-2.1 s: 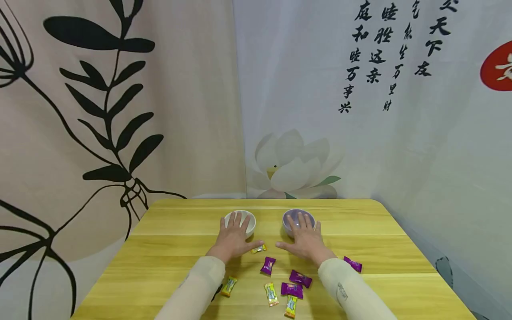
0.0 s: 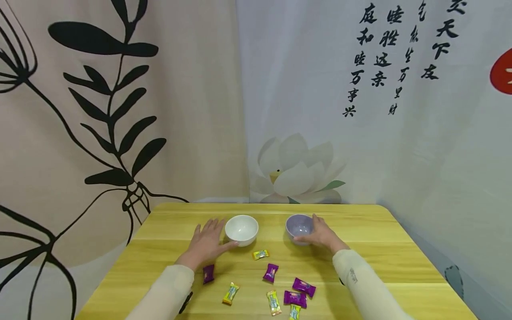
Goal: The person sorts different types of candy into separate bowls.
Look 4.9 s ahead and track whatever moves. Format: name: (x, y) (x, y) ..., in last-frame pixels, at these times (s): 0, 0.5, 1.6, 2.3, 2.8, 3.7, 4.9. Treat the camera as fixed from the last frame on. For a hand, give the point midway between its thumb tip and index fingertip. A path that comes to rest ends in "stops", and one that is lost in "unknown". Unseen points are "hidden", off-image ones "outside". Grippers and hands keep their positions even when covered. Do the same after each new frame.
purple wrapped candy: (209, 274) (209, 274) (209, 274) (210, 274) (223, 264) (265, 231) (300, 235)
left hand: (226, 231) (210, 240) (204, 270) (206, 274) (220, 267) (262, 232) (293, 221)

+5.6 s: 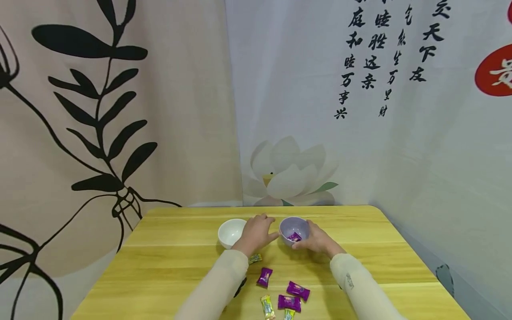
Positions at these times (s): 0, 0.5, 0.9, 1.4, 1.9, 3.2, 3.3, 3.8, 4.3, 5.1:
purple wrapped candy: (265, 276) (265, 276) (265, 276) (265, 275) (267, 276) (272, 236) (275, 233) (287, 223) (294, 235) (294, 235)
left hand: (272, 227) (267, 244) (262, 265) (261, 277) (257, 281) (265, 239) (267, 236) (280, 226) (285, 219) (277, 227)

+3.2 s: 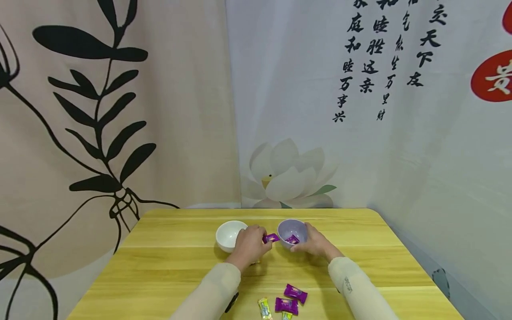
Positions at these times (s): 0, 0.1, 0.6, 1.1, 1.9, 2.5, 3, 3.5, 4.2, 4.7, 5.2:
purple wrapped candy: (270, 238) (273, 235) (285, 225) (292, 237) stops
purple wrapped candy: (286, 306) (286, 306) (286, 306) (286, 306) (286, 306) (286, 306) (286, 306) (286, 305) (284, 303) (282, 277) (284, 258)
left hand: (263, 241) (265, 238) (278, 228) (283, 221) (276, 229) (275, 259) (278, 296) (280, 307) (276, 302) (274, 278) (276, 259)

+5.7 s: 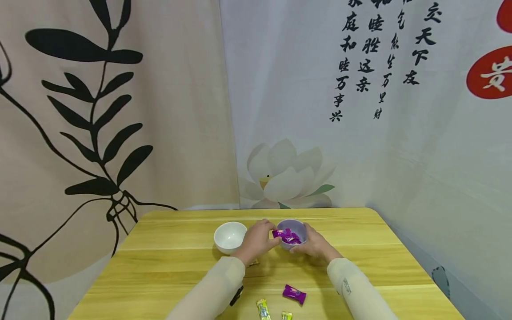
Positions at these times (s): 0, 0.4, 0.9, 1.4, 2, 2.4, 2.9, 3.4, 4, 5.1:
purple wrapped candy: (282, 234) (286, 222) (292, 238) (292, 238) (292, 238) (292, 238) (292, 238) (292, 238) (292, 238) hidden
purple wrapped candy: (294, 294) (294, 294) (294, 294) (294, 294) (294, 294) (294, 294) (294, 294) (293, 291) (284, 249) (293, 238)
left hand: (274, 236) (279, 224) (279, 224) (279, 234) (285, 280) (287, 292) (287, 295) (284, 292) (276, 251) (283, 226)

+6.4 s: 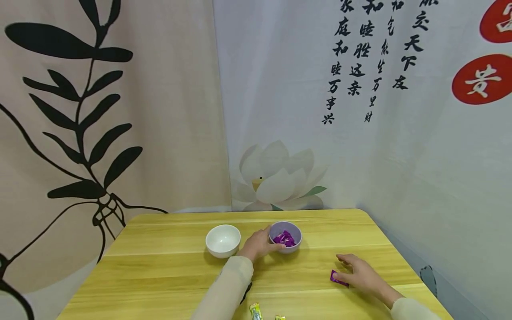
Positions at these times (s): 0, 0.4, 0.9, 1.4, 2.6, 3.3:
purple wrapped candy: (340, 278) (340, 279) (333, 270) (313, 246) (285, 240) hidden
right hand: (330, 264) (333, 278) (326, 271) (307, 247) (285, 233) unknown

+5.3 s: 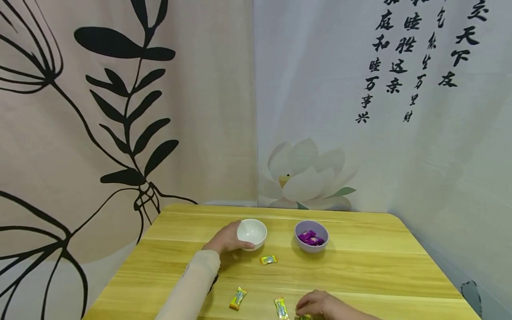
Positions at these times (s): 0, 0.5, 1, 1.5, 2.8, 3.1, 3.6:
yellow wrapped candy: (305, 317) (300, 310) (296, 303) (279, 254) (249, 240) stops
right hand: (295, 318) outside (290, 302) (274, 256) (253, 224) (260, 227) (263, 249)

